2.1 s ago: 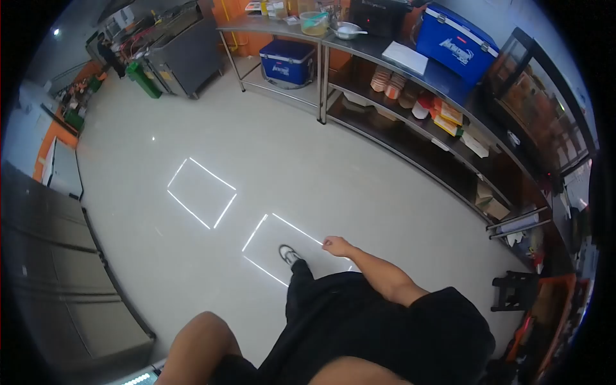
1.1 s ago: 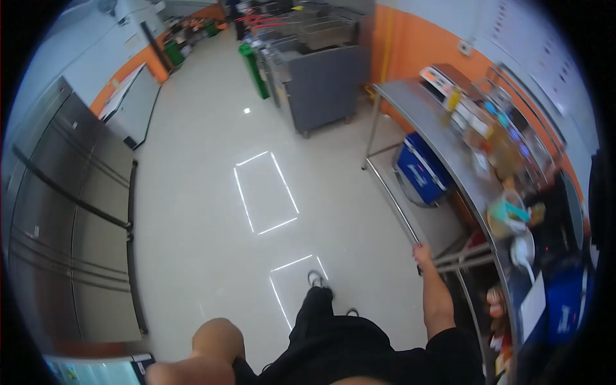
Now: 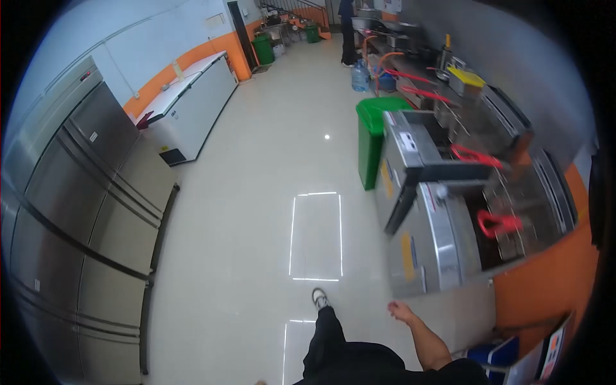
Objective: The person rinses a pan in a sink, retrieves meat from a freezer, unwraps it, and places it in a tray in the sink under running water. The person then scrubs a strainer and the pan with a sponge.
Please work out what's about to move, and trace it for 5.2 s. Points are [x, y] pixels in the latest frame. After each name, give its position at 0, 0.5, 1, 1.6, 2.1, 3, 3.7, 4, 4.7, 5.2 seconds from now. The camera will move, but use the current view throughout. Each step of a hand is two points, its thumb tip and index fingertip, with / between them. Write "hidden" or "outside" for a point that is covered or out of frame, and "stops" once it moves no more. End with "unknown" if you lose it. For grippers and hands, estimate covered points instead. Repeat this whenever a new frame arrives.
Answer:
pink frying pan: hidden hidden hidden hidden hidden [389, 24] [389, 24] [389, 23] [374, 13] [352, 12]
gray slotted spatula: hidden hidden hidden hidden hidden hidden [388, 25] [388, 25] [371, 15] [348, 14]
left hand: [267, 376]/[264, 375] [291, 189]/[291, 194] [269, 165]/[269, 167] [276, 83]/[277, 86] [258, 95]/[258, 96] [298, 62]/[298, 64] [341, 41]/[341, 43] [339, 45]/[339, 47] [319, 55]/[319, 56] [309, 39]/[309, 41]
right hand: [389, 311]/[388, 313] [370, 255]/[372, 257] [330, 121]/[331, 122] [322, 110]/[323, 112] [291, 66]/[293, 67] [322, 59]/[322, 61] [363, 24]/[363, 25] [378, 20]/[377, 21] [361, 12]/[360, 13] [341, 11]/[341, 12]

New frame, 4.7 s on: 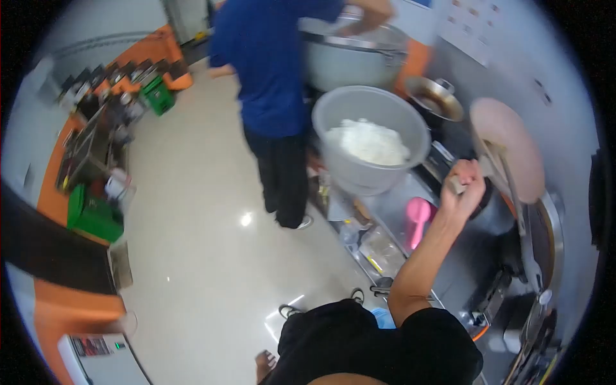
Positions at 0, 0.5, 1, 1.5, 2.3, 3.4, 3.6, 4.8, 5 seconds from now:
pink frying pan: [507, 151] [381, 177] [140, 112] [99, 99] [84, 99] [78, 153] [80, 155] [87, 165] [87, 165]
gray slotted spatula: [508, 183] [360, 214] [133, 128] [97, 108] [86, 101] [82, 146] [82, 149] stops
left hand: [265, 350]/[266, 348] [171, 273]/[174, 273] [168, 299]/[172, 300] [112, 215]/[114, 216] [88, 137]/[90, 137] [88, 147]/[88, 148] [89, 151]/[89, 151] [95, 160]/[96, 164] [86, 158]/[87, 159]
right hand: [476, 162]/[474, 176] [287, 141]/[281, 156] [146, 98]/[145, 103] [107, 94]/[106, 99] [87, 113]/[88, 113] [87, 130]/[87, 132] [83, 133]/[83, 135] [68, 142]/[68, 147] [68, 147]/[68, 147]

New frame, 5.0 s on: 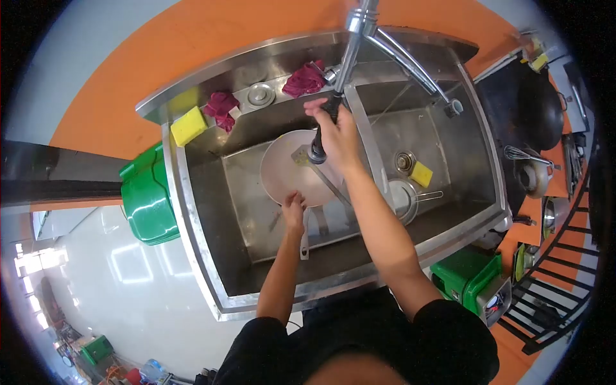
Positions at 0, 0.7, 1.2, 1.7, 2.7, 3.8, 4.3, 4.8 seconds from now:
gray slotted spatula: [321, 176] [321, 176] [321, 176] [321, 176] [312, 162] [306, 178] [314, 189] [277, 182]
spring faucet sprayer with black grip: [325, 120] [334, 124] [334, 124] [334, 124] [335, 125] [361, 121] [338, 138] [316, 138]
left hand: [296, 195]/[296, 193] [306, 147]/[324, 142] [309, 150]/[319, 145] [312, 164]/[319, 157] [324, 168]/[317, 164] [308, 184]/[306, 185] [317, 194]/[309, 184] [272, 177]/[262, 172]
right hand: [319, 112]/[317, 106] [413, 104]/[437, 97] [406, 110]/[412, 106] [421, 97]/[442, 95] [314, 108]/[317, 125] [337, 107]/[340, 125] [331, 117]/[327, 136] [302, 120]/[301, 131]

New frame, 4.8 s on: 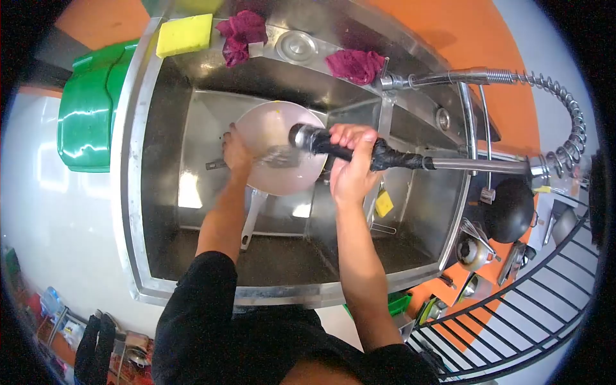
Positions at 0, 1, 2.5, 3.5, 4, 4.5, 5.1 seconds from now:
spring faucet sprayer with black grip: [356, 149] [357, 144] [346, 142] [349, 148] [342, 149] [361, 170] [371, 179]
left hand: [244, 141]/[234, 130] [261, 106]/[256, 106] [246, 115]/[241, 120] [242, 123]/[243, 116] [240, 128]/[234, 122] [264, 200]/[266, 178] [279, 205]/[278, 200]
right hand: [373, 132]/[357, 139] [381, 126]/[362, 135] [374, 127]/[352, 138] [367, 132]/[350, 144] [363, 132]/[345, 143] [356, 147]/[352, 156] [379, 163]/[369, 172]

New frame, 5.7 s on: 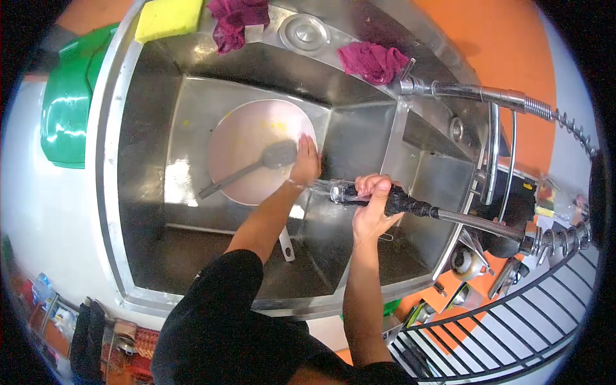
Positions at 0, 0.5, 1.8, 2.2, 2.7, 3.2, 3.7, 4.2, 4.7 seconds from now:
pink frying pan: [262, 152] [262, 152] [262, 152] [263, 161] [258, 174] [239, 193] [81, 306] hidden hidden
spring faucet sprayer with black grip: [377, 196] [360, 188] [375, 188] [381, 181] [373, 189] [408, 154] hidden hidden hidden
left hand: [320, 157]/[309, 137] [269, 148]/[269, 129] [313, 170]/[314, 152] [416, 211]/[393, 206] [406, 229]/[390, 206] [208, 268]/[205, 263] [46, 254]/[41, 242] [61, 335]/[64, 340] unknown
right hand: [388, 180]/[376, 187] [370, 173]/[358, 178] [378, 180]/[379, 173] [313, 191]/[310, 175] [310, 193]/[303, 183] [274, 229]/[278, 215] [45, 267]/[50, 248] unknown

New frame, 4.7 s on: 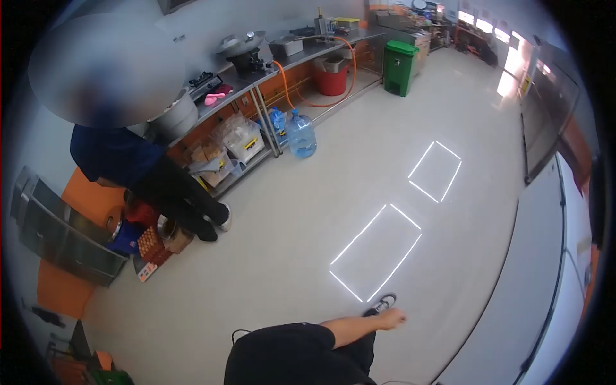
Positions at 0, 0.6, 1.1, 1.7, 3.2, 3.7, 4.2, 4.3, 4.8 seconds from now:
stainless steel freezer door: hidden hidden hidden hidden [534, 93] [523, 104] [520, 114] [520, 115] [523, 111]
left hand: [395, 320]/[397, 318] [389, 196]/[387, 192] [492, 132]/[488, 132] [493, 121]/[489, 123] [501, 80]/[499, 82] [506, 83]/[504, 83] [508, 88]/[506, 88] [508, 89]/[507, 90] [511, 92]/[512, 94]
right hand: [406, 373]/[403, 380] [502, 199]/[503, 202] [502, 188]/[502, 193] [522, 142]/[522, 145] [529, 91]/[531, 93] [511, 84]/[512, 85] [505, 83]/[504, 83] [504, 82]/[504, 83] [510, 84]/[510, 85]

